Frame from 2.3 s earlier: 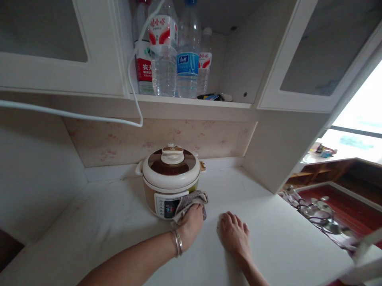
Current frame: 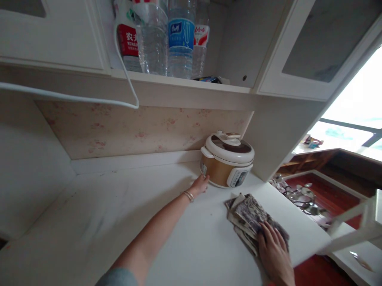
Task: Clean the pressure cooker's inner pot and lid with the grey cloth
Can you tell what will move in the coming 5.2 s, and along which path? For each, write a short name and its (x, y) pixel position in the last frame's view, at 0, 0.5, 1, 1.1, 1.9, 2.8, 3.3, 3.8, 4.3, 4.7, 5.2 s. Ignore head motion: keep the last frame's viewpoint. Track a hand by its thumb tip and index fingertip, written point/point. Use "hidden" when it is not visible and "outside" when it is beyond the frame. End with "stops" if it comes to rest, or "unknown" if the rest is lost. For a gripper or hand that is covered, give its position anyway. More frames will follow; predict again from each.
grey patterned cloth: (253, 221) (230, 200) stops
left hand: (211, 175)/(210, 176) (153, 220)/(148, 230) (145, 217)/(143, 233) (145, 217)/(143, 232) (146, 221)/(141, 231) (145, 222)/(140, 235) stops
right hand: (260, 235)/(258, 223) (189, 226)/(188, 224) (144, 219)/(139, 228) stops

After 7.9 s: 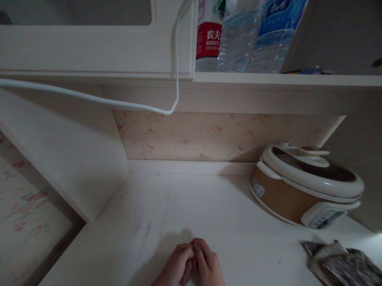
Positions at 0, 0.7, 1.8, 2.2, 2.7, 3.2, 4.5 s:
left hand: (195, 251)/(190, 261) (195, 250)/(191, 263) (196, 249)/(191, 262) (197, 246)/(191, 262) (197, 245)/(189, 263) (195, 249)/(191, 264) (267, 196)/(271, 187)
right hand: (193, 243)/(188, 248) (193, 243)/(188, 248) (193, 243)/(188, 248) (193, 243)/(188, 248) (193, 244)/(188, 249) (193, 243)/(188, 248) outside

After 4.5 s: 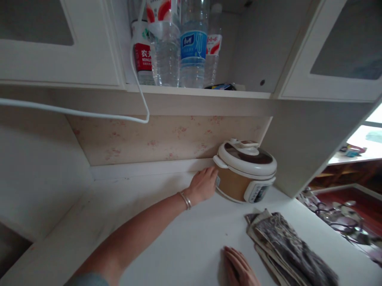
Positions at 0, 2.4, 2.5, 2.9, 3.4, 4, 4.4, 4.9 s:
grey patterned cloth: (286, 250) hidden (206, 249) outside outside outside stops
left hand: (214, 183)/(218, 174) outside/(67, 276) outside outside outside (156, 242)/(153, 254) (155, 244)/(148, 258) (154, 242)/(148, 256)

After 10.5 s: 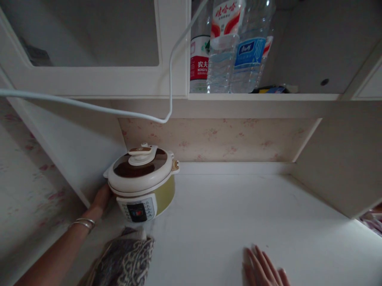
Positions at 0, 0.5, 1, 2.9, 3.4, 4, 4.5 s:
gold and white pressure cooker body: (143, 202) hidden hidden (212, 204) stops
brown and white pressure cooker lid: (140, 168) hidden hidden (255, 154) (292, 193) (283, 213) (291, 219)

